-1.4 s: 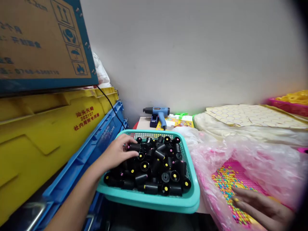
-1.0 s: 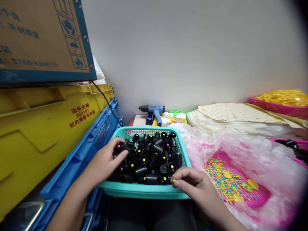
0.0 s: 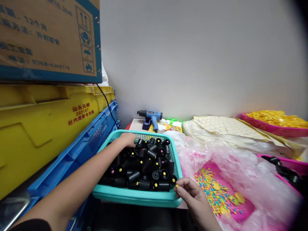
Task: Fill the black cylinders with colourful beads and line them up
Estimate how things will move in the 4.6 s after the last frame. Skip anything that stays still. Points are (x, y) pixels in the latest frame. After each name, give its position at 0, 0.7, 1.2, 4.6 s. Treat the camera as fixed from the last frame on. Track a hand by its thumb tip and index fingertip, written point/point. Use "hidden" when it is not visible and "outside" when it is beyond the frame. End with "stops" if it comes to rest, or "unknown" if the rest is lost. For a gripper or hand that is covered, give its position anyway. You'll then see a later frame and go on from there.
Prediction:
black cylinder: hidden (140, 188) (139, 201) hidden
yellow bead: (177, 187) (148, 190) hidden hidden
left hand: (137, 145)/(135, 143) (136, 194)/(145, 178) (139, 206)/(149, 191) (127, 133)/(127, 134)
right hand: (176, 185)/(176, 186) (147, 191)/(145, 191) (139, 205)/(148, 190) unknown

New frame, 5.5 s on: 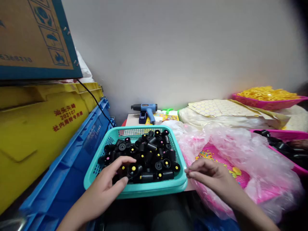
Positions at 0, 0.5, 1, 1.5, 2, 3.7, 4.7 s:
black cylinder: hidden hidden hidden (135, 164) (138, 193) hidden hidden
pink bead: (187, 171) (167, 191) (167, 189) (158, 184) (142, 196) hidden hidden
left hand: (124, 171)/(130, 160) (135, 139)/(135, 139) (141, 142)/(138, 141) (135, 167)/(140, 155) (137, 201)/(145, 181) unknown
right hand: (189, 174)/(190, 175) (167, 194)/(168, 195) (169, 193)/(169, 192) (159, 185)/(158, 182) (141, 195)/(141, 195) (206, 165)/(206, 170) (198, 155)/(196, 158)

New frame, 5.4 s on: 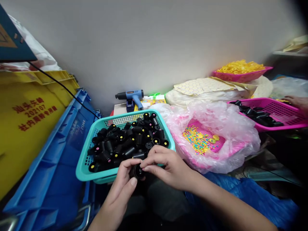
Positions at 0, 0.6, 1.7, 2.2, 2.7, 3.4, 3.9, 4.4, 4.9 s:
black cylinder: (137, 171) (136, 177) (132, 170) hidden hidden hidden hidden hidden hidden
black cylinder: hidden hidden hidden hidden hidden hidden hidden (129, 138) (132, 176)
pink bead: hidden hidden hidden hidden hidden hidden (171, 137) (160, 142) (139, 171)
left hand: (136, 174)/(139, 163) (137, 178)/(139, 166) (129, 163)/(129, 164) unknown
right hand: (145, 170)/(140, 171) (136, 179)/(144, 167) (167, 162)/(164, 159) (195, 140)/(193, 142) (192, 144)/(192, 147) (186, 138)/(183, 138) (172, 137)/(171, 138) (162, 143)/(162, 144) (141, 168)/(138, 170)

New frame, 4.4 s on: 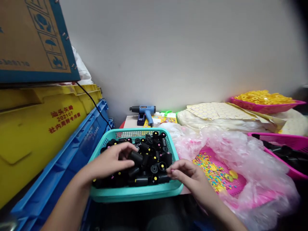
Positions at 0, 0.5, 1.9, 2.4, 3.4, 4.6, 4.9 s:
black cylinder: (136, 157) (133, 204) hidden hidden hidden hidden hidden
pink bead: (168, 171) (141, 202) hidden hidden hidden hidden hidden
left hand: (134, 162)/(135, 153) (137, 210)/(139, 188) (134, 149)/(131, 146) (133, 148)/(129, 146) (127, 142)/(129, 136) (125, 146)/(124, 141) (122, 159)/(126, 153)
right hand: (170, 172)/(169, 173) (144, 198)/(140, 200) (157, 178)/(155, 180) stops

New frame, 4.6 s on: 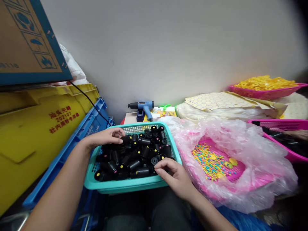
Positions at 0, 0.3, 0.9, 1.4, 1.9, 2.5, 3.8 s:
left hand: (124, 142)/(124, 137) (123, 155)/(126, 149) (126, 137)/(127, 135) (130, 151)/(130, 149) (129, 149)/(132, 146) (136, 131)/(132, 136) (142, 179)/(146, 177)
right hand: (157, 170)/(155, 171) (157, 170)/(155, 171) (158, 170)/(156, 172) (158, 171)/(155, 173) (158, 173)/(155, 174) (158, 173)/(156, 174) (142, 192)/(150, 179)

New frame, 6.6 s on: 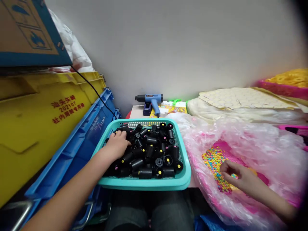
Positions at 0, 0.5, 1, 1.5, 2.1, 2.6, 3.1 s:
black cylinder: hidden hidden hidden hidden hidden (128, 152) (128, 163)
yellow bead: hidden hidden (151, 182) (150, 180) (155, 175) (136, 148) (134, 164)
left hand: (123, 148)/(130, 147) (123, 148)/(125, 141) (128, 174)/(129, 161) (121, 149)/(127, 145) (124, 146)/(124, 138) (133, 154)/(135, 149) (131, 166)/(134, 152)
right hand: (221, 173)/(224, 176) (224, 181)/(220, 179) (150, 185)/(150, 180) (149, 182)/(151, 179) (153, 176)/(153, 174) (134, 150)/(135, 147) (136, 165)/(134, 164)

